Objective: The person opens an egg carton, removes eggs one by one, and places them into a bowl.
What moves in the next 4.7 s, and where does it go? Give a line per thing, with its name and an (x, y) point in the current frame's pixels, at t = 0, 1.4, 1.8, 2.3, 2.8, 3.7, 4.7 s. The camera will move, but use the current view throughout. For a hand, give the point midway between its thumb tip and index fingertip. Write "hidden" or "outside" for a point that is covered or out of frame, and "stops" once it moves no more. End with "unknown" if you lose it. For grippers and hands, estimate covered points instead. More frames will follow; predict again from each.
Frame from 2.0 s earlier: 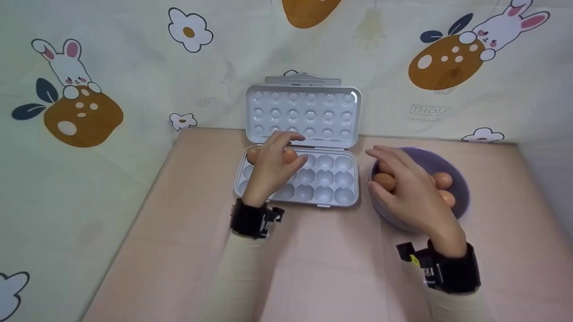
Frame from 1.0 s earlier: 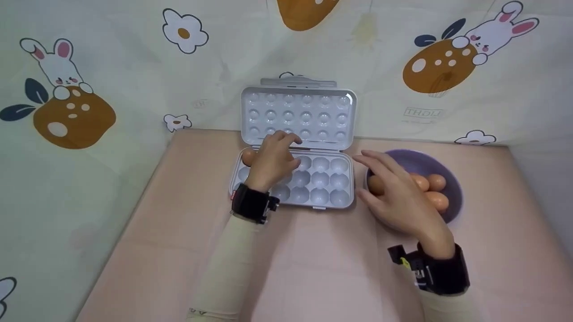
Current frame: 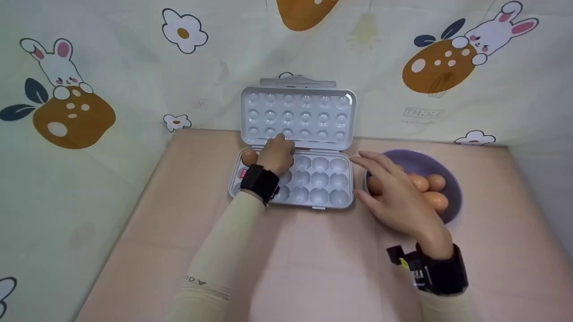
brown egg: hidden (321, 159) (336, 167) (346, 174) (349, 177) (396, 163) (413, 165)
left hand: (286, 159) (321, 161) (335, 168) (345, 173) (347, 176) (332, 163) (326, 161)
right hand: (350, 178) (350, 176) (351, 175) (349, 178) (344, 182) (391, 171) (406, 167)

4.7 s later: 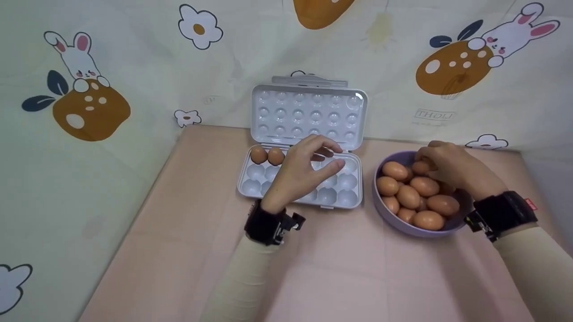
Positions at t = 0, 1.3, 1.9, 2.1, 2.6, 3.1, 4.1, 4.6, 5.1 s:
brown egg: (276, 157) (276, 157) (276, 157) (276, 157) (276, 157) (279, 156) (290, 151) (296, 148) (333, 154)
left hand: (338, 160) (318, 152) (307, 148) (303, 148) (285, 153) (277, 155) (278, 159) (293, 153) (328, 158)
right hand: (416, 169) (397, 159) (377, 169) (373, 170) (369, 173) (366, 174) (347, 185) (349, 183) (355, 176)

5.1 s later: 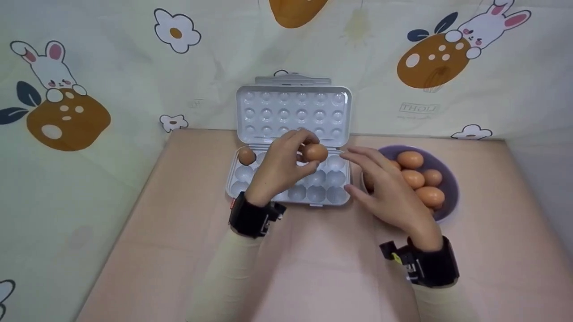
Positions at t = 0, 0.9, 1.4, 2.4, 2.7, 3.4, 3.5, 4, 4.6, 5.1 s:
brown egg: (314, 153) (335, 161) (343, 164) (365, 163) (393, 154) (428, 154) (428, 156) (429, 161) stops
left hand: (313, 156) (333, 163) (339, 165) (333, 159) (330, 157) (328, 156) (327, 156) (329, 157) (328, 158) (322, 155)
right hand: (339, 173) (341, 171) (341, 171) (361, 167) (387, 160) (421, 160) (421, 161) (420, 165) stops

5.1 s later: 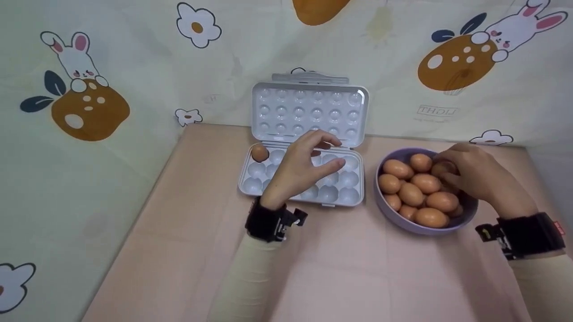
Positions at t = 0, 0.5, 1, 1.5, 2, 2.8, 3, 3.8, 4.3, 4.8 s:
brown egg: (260, 154) (260, 154) hidden hidden hidden hidden hidden (278, 145) (333, 154) (360, 166)
left hand: (338, 155) (312, 143) (305, 141) (301, 140) (280, 140) (261, 154) (259, 156) (277, 147) (329, 155) (354, 166)
right hand: (434, 170) (410, 154) (386, 159) (381, 164) (372, 168) (365, 172) (365, 171) (365, 171) (368, 169) (370, 169)

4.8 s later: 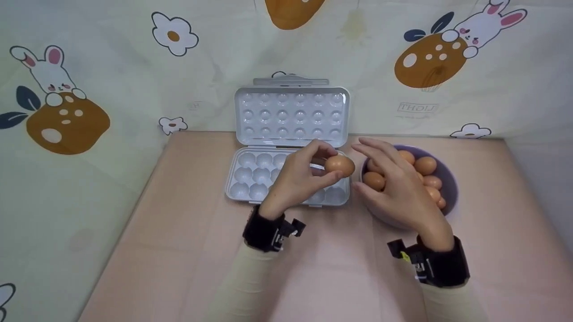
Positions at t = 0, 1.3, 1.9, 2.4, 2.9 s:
brown egg: (339, 166) (351, 173) (408, 162) (442, 174) (437, 179)
left hand: (335, 166) (344, 172) (327, 161) stops
right hand: (351, 168) (344, 178) (402, 169) (436, 181) (431, 185)

